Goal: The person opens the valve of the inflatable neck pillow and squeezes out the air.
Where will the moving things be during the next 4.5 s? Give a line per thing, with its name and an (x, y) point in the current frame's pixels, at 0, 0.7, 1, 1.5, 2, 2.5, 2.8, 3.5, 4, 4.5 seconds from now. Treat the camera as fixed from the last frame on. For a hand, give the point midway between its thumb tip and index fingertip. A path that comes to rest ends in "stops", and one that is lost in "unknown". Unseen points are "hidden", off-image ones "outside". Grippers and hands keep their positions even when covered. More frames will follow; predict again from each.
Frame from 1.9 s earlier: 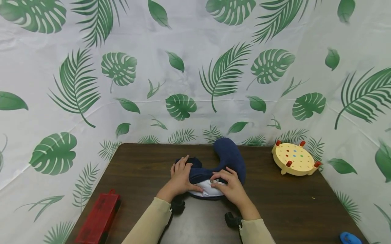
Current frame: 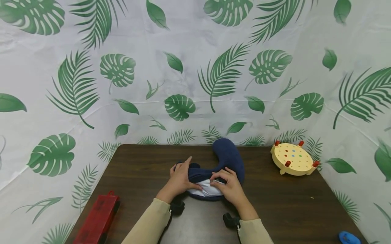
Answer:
left hand: (199, 173) (202, 178) (201, 175) (203, 178) (203, 177) (203, 180) stops
right hand: (212, 182) (212, 182) (212, 182) (212, 183) (212, 182) (212, 183) (212, 184) (212, 183) (212, 184) (212, 190)

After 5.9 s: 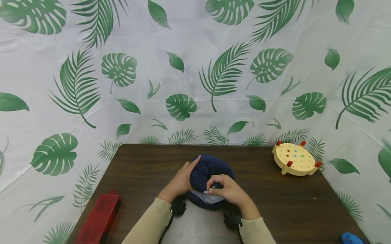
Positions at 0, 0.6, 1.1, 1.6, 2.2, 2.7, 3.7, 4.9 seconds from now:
right hand: (209, 191) (208, 186) (209, 185) (211, 184) stops

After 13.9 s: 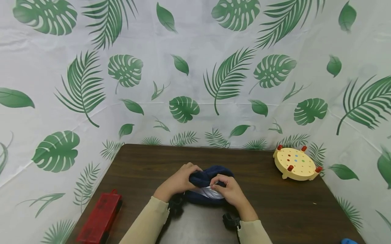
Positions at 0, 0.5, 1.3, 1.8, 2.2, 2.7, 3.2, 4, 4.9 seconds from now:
left hand: (204, 181) (211, 186) (213, 183) stops

